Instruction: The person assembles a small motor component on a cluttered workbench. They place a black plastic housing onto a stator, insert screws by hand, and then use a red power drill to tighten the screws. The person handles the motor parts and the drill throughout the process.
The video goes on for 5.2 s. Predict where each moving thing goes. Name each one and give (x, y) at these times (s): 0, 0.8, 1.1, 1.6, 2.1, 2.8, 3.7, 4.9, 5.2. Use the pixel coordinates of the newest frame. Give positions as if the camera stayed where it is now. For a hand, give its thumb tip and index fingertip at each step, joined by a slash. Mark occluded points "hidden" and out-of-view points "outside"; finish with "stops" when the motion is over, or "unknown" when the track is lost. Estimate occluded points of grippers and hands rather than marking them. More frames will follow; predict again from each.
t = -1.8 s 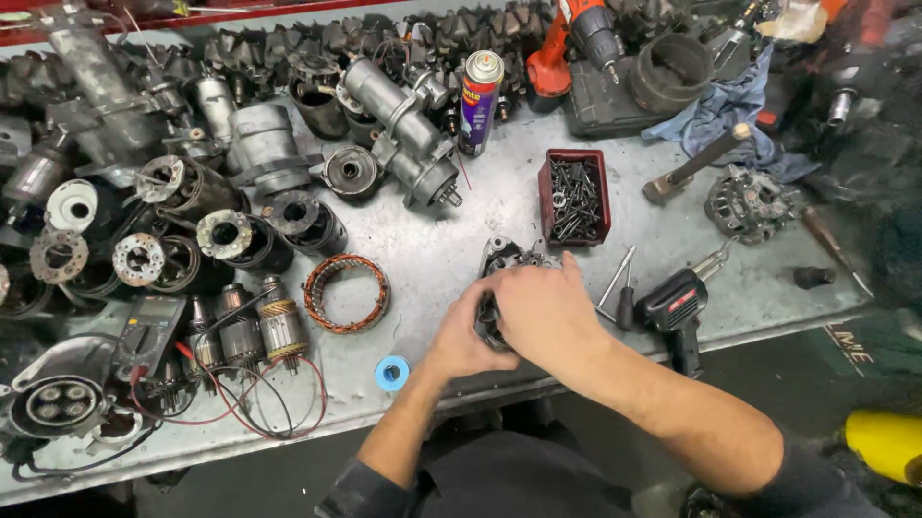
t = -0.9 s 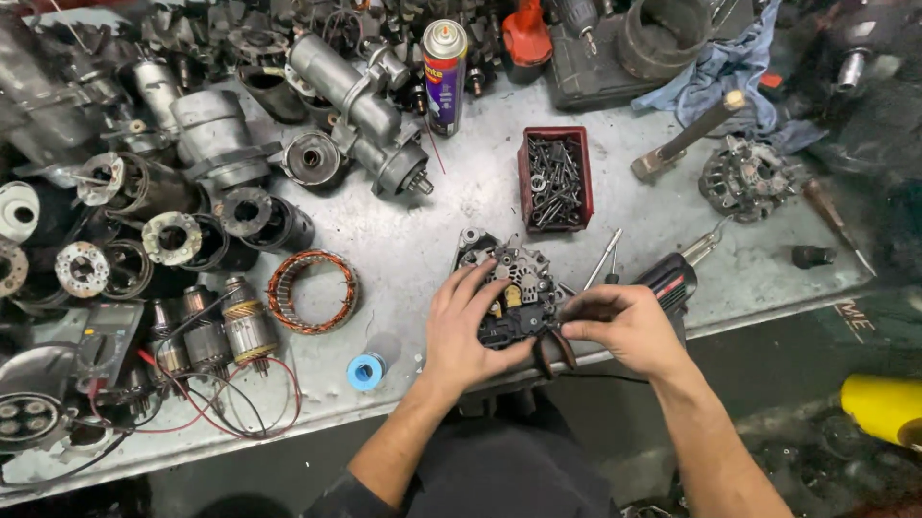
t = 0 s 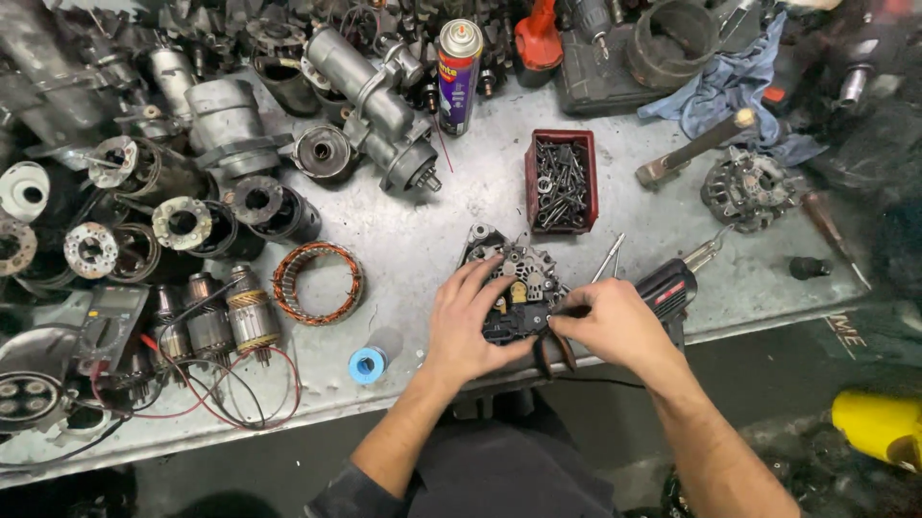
right hand: (555, 323)/(561, 308) (549, 324)/(567, 325) (552, 327)/(565, 323) (548, 324)/(561, 319) (551, 303)/(572, 315) (543, 182)/(550, 173) (564, 323)/(567, 311) (554, 318)/(567, 308) (548, 312)/(566, 302)

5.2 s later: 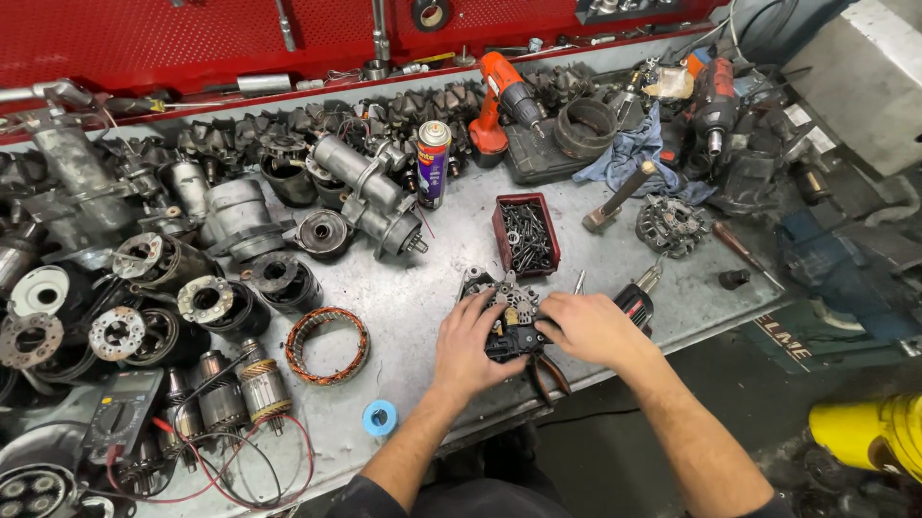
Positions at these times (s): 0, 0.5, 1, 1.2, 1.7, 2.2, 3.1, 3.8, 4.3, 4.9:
right hand: (539, 327)/(551, 319) (548, 335)/(550, 322) (545, 334)/(553, 323) (544, 331)/(553, 321) (548, 335)/(554, 323) (545, 333)/(553, 324) (545, 334)/(550, 319) (545, 335)/(545, 322) (548, 268)/(538, 262) (546, 263)/(544, 263)

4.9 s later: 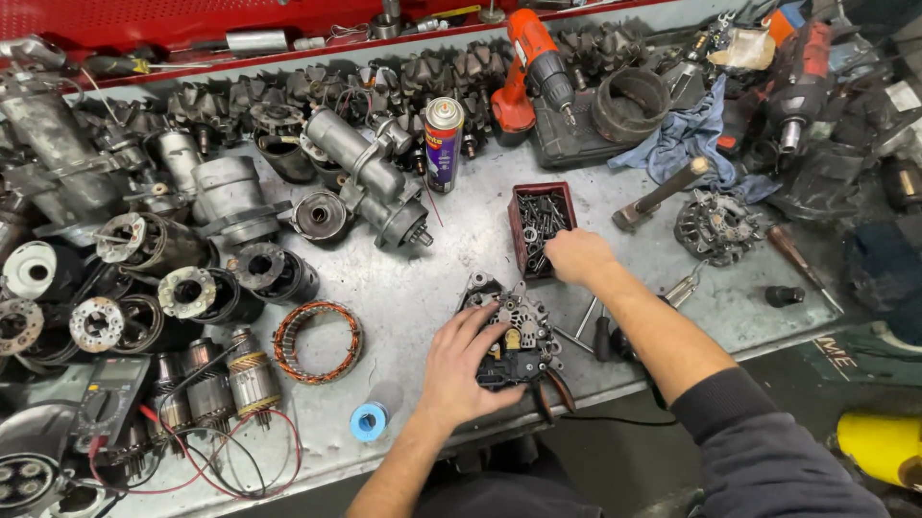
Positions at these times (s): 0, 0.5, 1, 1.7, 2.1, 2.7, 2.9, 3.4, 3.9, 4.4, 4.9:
right hand: (564, 263)/(562, 262) (551, 279)/(560, 269) (560, 231)/(565, 220) (568, 276)/(558, 260) (575, 276)/(564, 262) (566, 269)/(560, 259) (560, 261)/(557, 253) (559, 277)/(557, 259) (552, 288)/(561, 256) (553, 284)/(562, 260) (557, 264)/(556, 258)

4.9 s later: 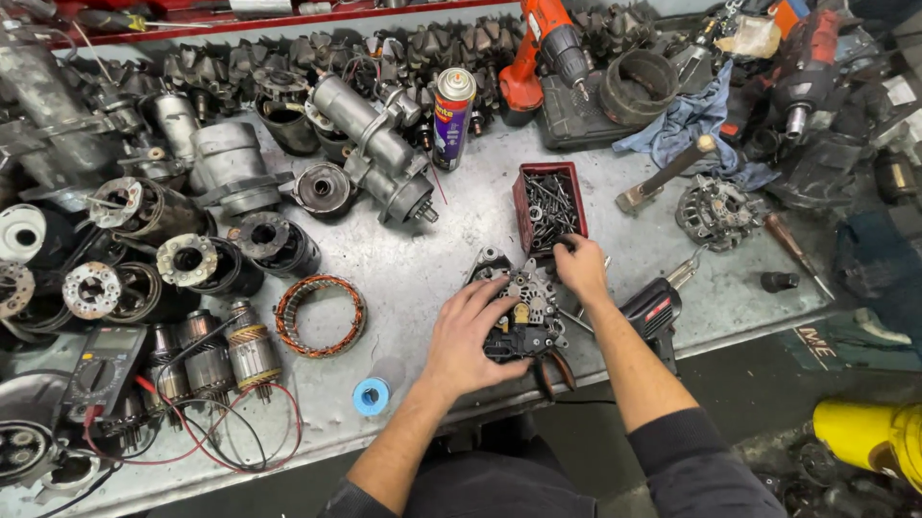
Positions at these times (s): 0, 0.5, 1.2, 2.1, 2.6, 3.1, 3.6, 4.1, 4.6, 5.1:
metal alternator with black plastic housing: (519, 309) (518, 309) (519, 310) (519, 311) (515, 311) (508, 314) stops
left hand: (524, 364)/(513, 299) (524, 364)/(514, 297) (524, 366)/(515, 299) (526, 364)/(514, 298) (525, 364)/(486, 276) stops
right hand: (560, 246)/(559, 240) (552, 242)/(560, 241) (548, 242)/(558, 241) (590, 225)/(583, 222) (566, 287)/(558, 273) (512, 320)/(506, 306) (496, 325)/(491, 312) (492, 329)/(488, 316) (491, 328)/(481, 310) (485, 330)/(485, 319)

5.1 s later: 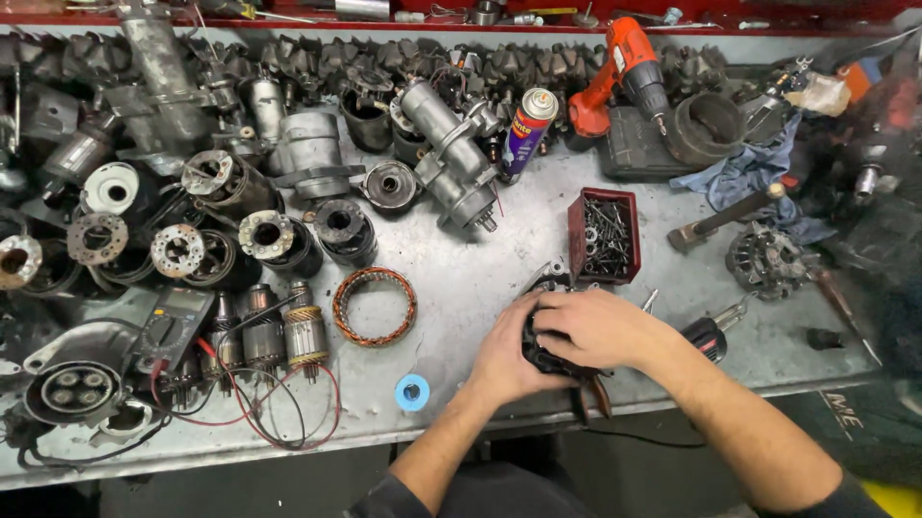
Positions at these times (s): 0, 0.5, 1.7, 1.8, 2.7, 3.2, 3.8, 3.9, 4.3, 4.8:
left hand: (572, 381)/(539, 292) (577, 385)/(538, 297) (560, 377)/(559, 357) (557, 378)/(560, 360) (553, 375)/(565, 360) (549, 375)/(559, 359) (553, 373)/(565, 360) stops
right hand: (545, 345)/(544, 334) (547, 355)/(550, 344) (607, 385)/(582, 320) (607, 385)/(580, 319) (606, 386)/(583, 319) (600, 385)/(586, 318) (603, 387)/(584, 318) (606, 389)/(585, 317) (635, 349)/(637, 334) (635, 342)/(629, 335)

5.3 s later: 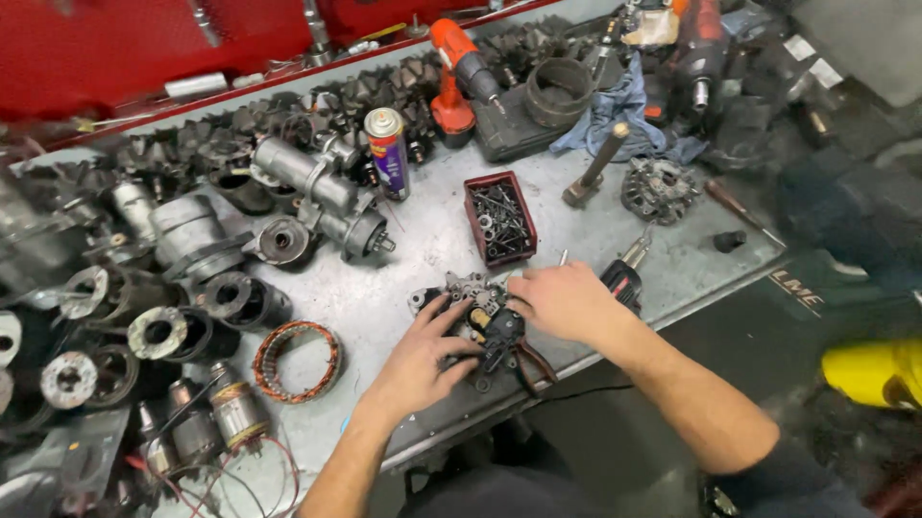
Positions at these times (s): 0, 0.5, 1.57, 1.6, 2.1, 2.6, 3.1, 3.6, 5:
red cordless power drill: (460, 73) (460, 73) (460, 73) (460, 73) (460, 73) (460, 73) (460, 73) (454, 63) (681, 341)
left hand: (471, 370)/(478, 351) (490, 375)/(484, 355) (500, 361)/(494, 347) (500, 361)/(494, 348) (496, 364)/(490, 348) (492, 368)/(488, 350) (494, 366)/(487, 350) (438, 401)/(431, 393) (544, 416)/(549, 378)
right hand: (522, 306)/(523, 293) (698, 237)/(714, 232) (511, 353)/(466, 271) (510, 352)/(466, 272) (510, 358)/(469, 271) (507, 364)/(473, 274) (517, 267)/(505, 196) (472, 63)/(479, 71) (649, 363)/(654, 305)

